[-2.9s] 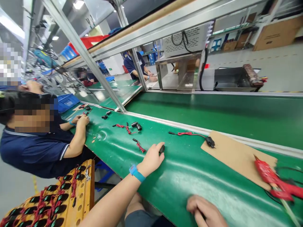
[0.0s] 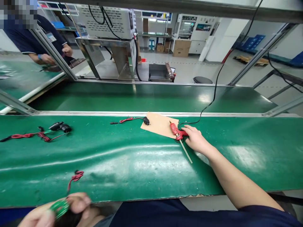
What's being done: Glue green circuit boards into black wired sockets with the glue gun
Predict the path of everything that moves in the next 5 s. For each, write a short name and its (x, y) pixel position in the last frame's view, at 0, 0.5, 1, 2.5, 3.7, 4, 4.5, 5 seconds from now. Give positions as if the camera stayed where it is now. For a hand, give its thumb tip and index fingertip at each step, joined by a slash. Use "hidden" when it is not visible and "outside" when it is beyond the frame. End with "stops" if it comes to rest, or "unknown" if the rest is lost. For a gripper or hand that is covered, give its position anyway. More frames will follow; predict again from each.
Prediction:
red hot glue gun: (177, 132) (181, 131) (187, 129) (175, 153) (175, 153) (174, 153) (173, 156) (177, 148)
black socket with red wire: hidden (139, 165) (147, 157) (151, 159) (152, 161) (152, 158) (152, 156) (143, 168)
right hand: (187, 138)/(180, 129) (187, 136)/(182, 129) (185, 136)/(182, 134) (175, 157)/(173, 157) (175, 156)/(177, 159) (175, 157)/(175, 159) (176, 158)/(173, 158) (179, 150)/(175, 144)

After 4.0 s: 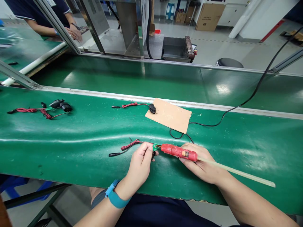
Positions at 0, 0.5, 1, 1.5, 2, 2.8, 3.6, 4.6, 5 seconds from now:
red hot glue gun: (181, 153) (179, 155) (186, 146) (192, 133) stops
black socket with red wire: (153, 153) (154, 151) (142, 165) (108, 219) outside outside outside outside outside
left hand: (154, 146)/(156, 152) (153, 149)/(156, 154) (143, 154)/(146, 161) (111, 197)/(117, 211) outside outside outside/(83, 221) outside/(81, 218) outside/(90, 214)
right hand: (182, 158)/(182, 159) (182, 160)/(179, 158) (187, 149)/(184, 141) (152, 195)/(139, 178) (95, 217)/(98, 220) outside outside outside outside

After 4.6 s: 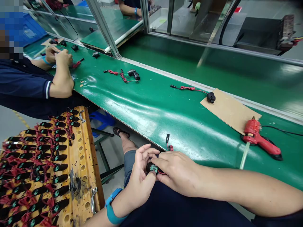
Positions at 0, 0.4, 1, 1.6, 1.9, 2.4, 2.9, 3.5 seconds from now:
black socket with red wire: (152, 169) (156, 169) (155, 166) (160, 159) (160, 158) (152, 149) (156, 144) (163, 143)
left hand: (154, 171)/(151, 148) (157, 170)/(155, 150) (158, 169)/(156, 151) (163, 158)/(162, 153) (165, 157)/(164, 153) (157, 148)/(156, 146) (160, 144)/(158, 142) (165, 145)/(162, 142)
right hand: (157, 176)/(154, 168) (165, 170)/(169, 176) (164, 172)/(164, 166) (161, 163)/(164, 163) (161, 163)/(163, 160) (164, 154)/(168, 149) (167, 209)/(181, 192) (161, 221)/(174, 184)

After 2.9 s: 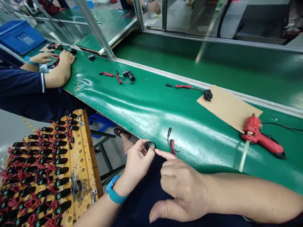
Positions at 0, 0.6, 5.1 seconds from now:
black socket with red wire: (150, 146) (156, 146) outside
left hand: (154, 146)/(152, 144) (159, 147)/(156, 144) outside
right hand: (151, 218)/(171, 197) outside/(165, 188) (114, 185)/(111, 180)

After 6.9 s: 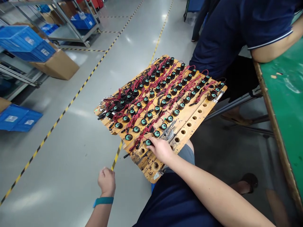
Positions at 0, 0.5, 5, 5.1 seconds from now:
right hand: (148, 147)/(148, 140) (165, 153)/(162, 154) unknown

